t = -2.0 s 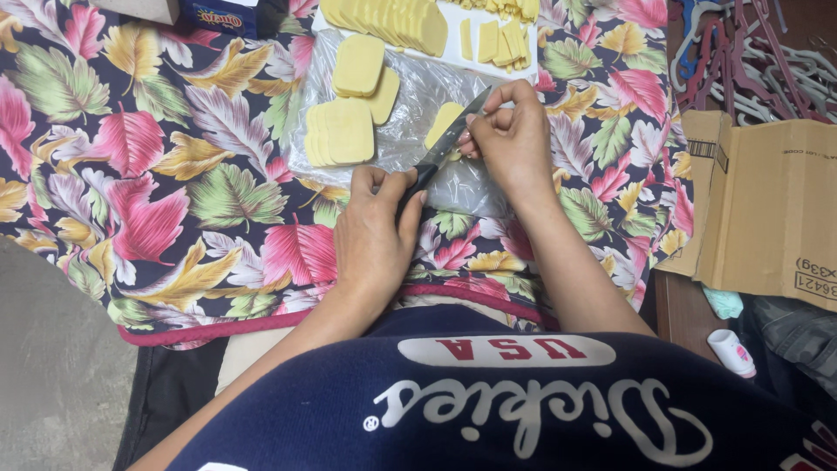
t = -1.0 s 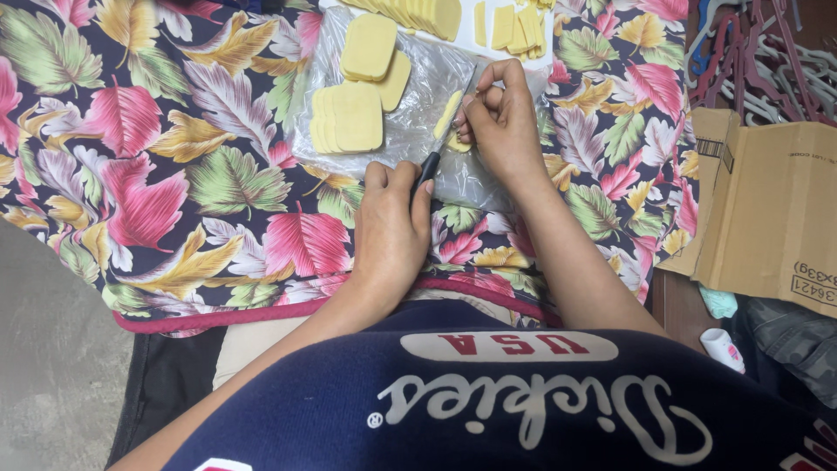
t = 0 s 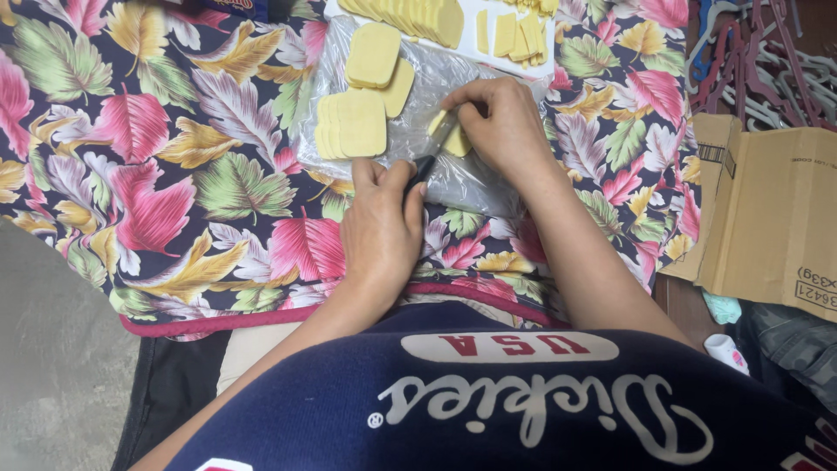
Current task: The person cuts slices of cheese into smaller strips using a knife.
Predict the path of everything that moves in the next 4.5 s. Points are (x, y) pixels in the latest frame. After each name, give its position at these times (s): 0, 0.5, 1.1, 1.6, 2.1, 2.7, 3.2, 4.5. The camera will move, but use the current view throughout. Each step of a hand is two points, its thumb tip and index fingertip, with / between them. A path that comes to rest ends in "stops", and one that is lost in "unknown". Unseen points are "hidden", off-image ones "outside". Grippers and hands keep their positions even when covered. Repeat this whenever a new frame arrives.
right hand: (466, 105)/(452, 101) (471, 105)/(463, 70) (469, 105)/(466, 71) (474, 110)/(464, 107) (479, 108)/(468, 71) (481, 112)/(475, 84) (486, 108)/(469, 94) (489, 114)/(471, 100)

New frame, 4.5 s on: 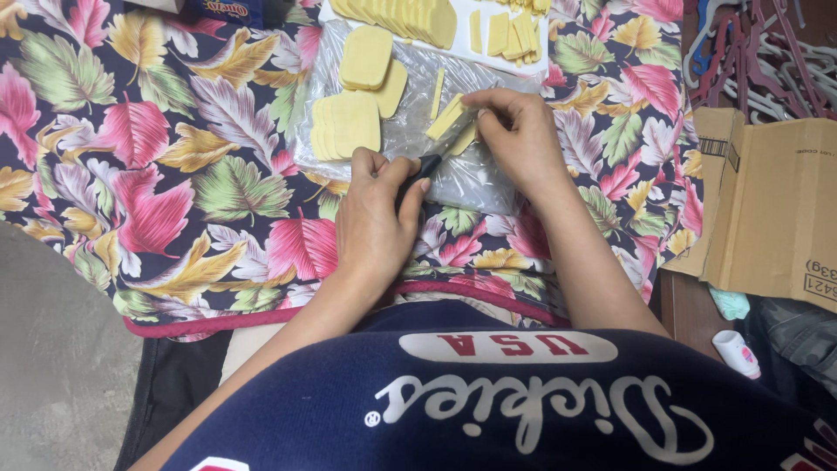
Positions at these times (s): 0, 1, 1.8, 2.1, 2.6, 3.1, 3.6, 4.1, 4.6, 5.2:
black-handled knife: (437, 153) (441, 158) (446, 158) (446, 158) (445, 161) (455, 164) (453, 163) (464, 152) (488, 132) (464, 89)
small cheese strip: hidden hidden hidden hidden hidden hidden hidden (490, 133) (529, 116) outside
left hand: (423, 185)/(412, 172) (425, 187)/(414, 179) (428, 188)/(418, 177) (428, 188)/(418, 175) (431, 191)/(418, 177) (438, 192)/(426, 179) (435, 189)/(423, 177) (445, 175)/(448, 181) (468, 162)/(470, 164) (448, 121)/(450, 129)
right hand: (484, 116)/(466, 102) (483, 121)/(477, 105) (489, 122)/(480, 85) (488, 122)/(485, 92) (493, 129)/(481, 121) (499, 129)/(499, 95) (497, 129)/(498, 95) (532, 110)/(533, 103) (537, 107)/(527, 101) outside

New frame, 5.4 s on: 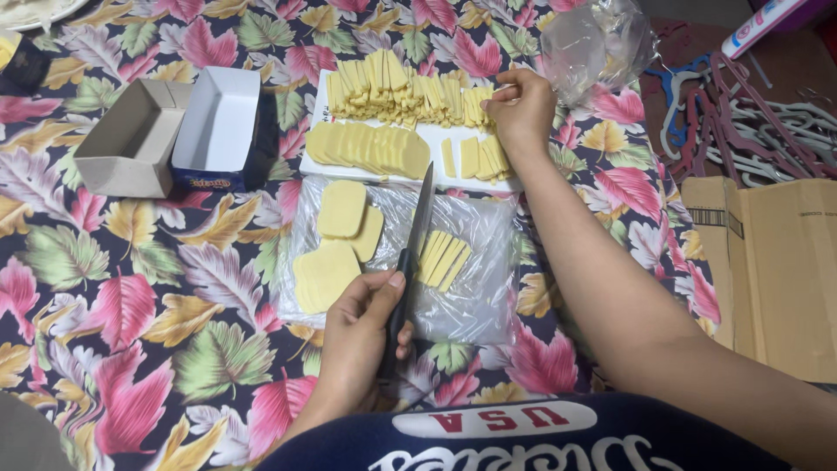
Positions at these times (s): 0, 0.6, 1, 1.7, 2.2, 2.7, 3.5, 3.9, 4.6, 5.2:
black-handled knife: (411, 249) (396, 247) (388, 254) (383, 267) (383, 265) (386, 265) (400, 253) (401, 250) (412, 238) (394, 250)
bunch of cheese strips: (443, 260) (443, 260) (443, 260) (443, 260) (436, 252) (445, 257) (463, 245) (456, 266) (463, 158) (452, 158)
left hand: (397, 279)/(403, 281) (376, 278)/(386, 276) (372, 284)/(380, 279) (370, 294)/(376, 290) (371, 294)/(377, 290) (371, 294)/(377, 290) (385, 282)/(392, 278) (386, 280)/(391, 275) (397, 267)/(404, 262) (381, 281)/(390, 278)
right hand: (485, 103)/(498, 80) (488, 157)/(475, 136) (473, 279)/(407, 247) (437, 258)/(426, 242) (445, 293)/(410, 259) (461, 287)/(428, 263) (463, 278)/(451, 260) (462, 294)/(443, 274) (450, 161)/(462, 147) (439, 163)/(460, 157)

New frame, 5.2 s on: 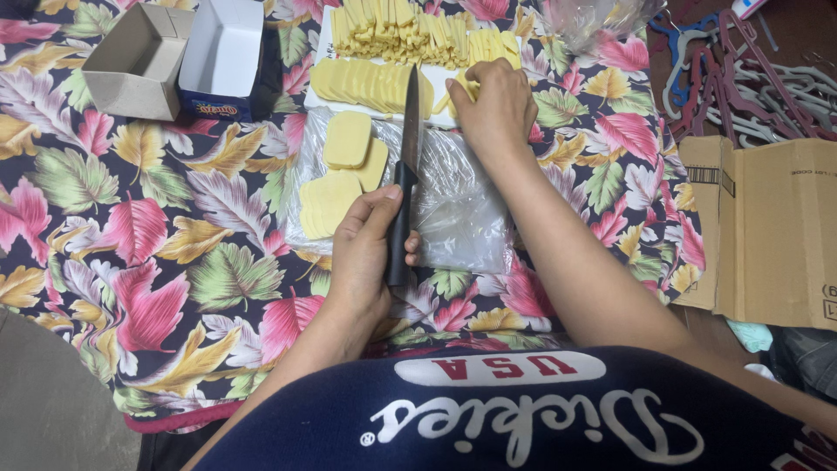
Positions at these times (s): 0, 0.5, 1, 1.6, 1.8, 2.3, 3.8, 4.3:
black-handled knife: (405, 165) (348, 181) (328, 200) (394, 193) (414, 210) (406, 216) stops
bunch of cheese strips: (464, 89) (460, 112) stops
square cheese slice: (348, 137) (360, 144) (354, 152) (448, 188) (434, 194) stops
left hand: (392, 194)/(401, 195) (342, 211)/(348, 210) (324, 226)/(330, 225) (389, 224)/(389, 224) (408, 240)/(407, 237) (399, 245)/(390, 229) (404, 245)/(398, 230) (396, 242)/(393, 238)
right hand: (452, 88)/(474, 83) (361, 138)/(379, 117) (362, 140)/(368, 123) (464, 177)/(474, 164) (470, 151)/(471, 165) (455, 171)/(450, 187) (455, 179)/(470, 169) (441, 177)/(454, 158)

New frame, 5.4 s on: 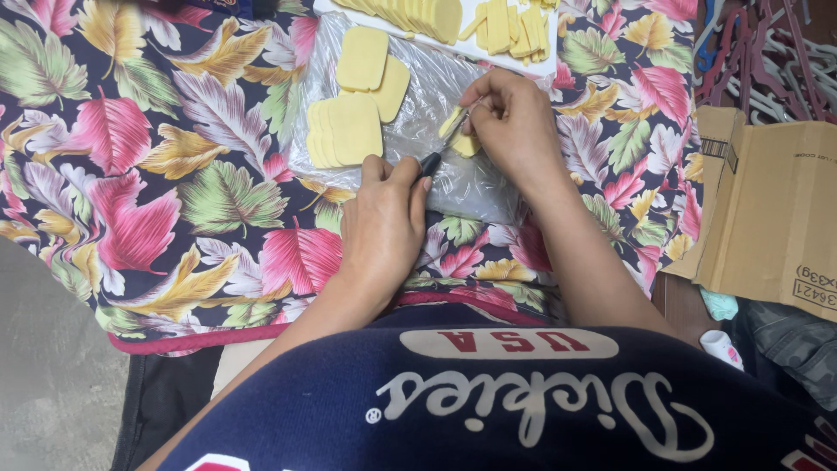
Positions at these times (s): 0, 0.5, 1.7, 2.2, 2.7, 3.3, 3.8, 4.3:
right hand: (480, 106)/(470, 100) (480, 108)/(464, 73) (479, 112)/(473, 75) (485, 112)/(467, 103) (485, 112)/(479, 70) (485, 116)/(480, 98) (492, 116)/(486, 81) (488, 116)/(491, 77)

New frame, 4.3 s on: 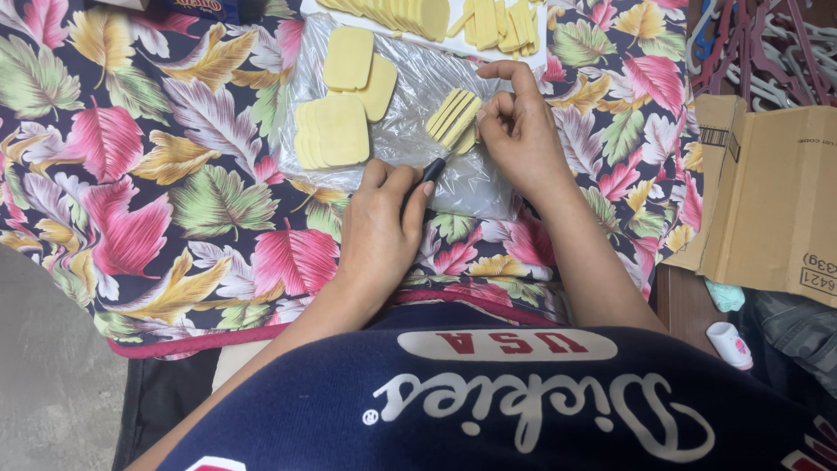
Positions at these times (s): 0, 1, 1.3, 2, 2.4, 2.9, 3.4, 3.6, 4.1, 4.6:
right hand: (482, 114)/(485, 75) (489, 118)/(485, 79) (487, 116)/(487, 78) (489, 125)/(474, 114) (494, 122)/(483, 85) (486, 119)/(486, 90) (497, 124)/(479, 111) (506, 124)/(493, 93) (498, 123)/(494, 88) (499, 131)/(488, 121)

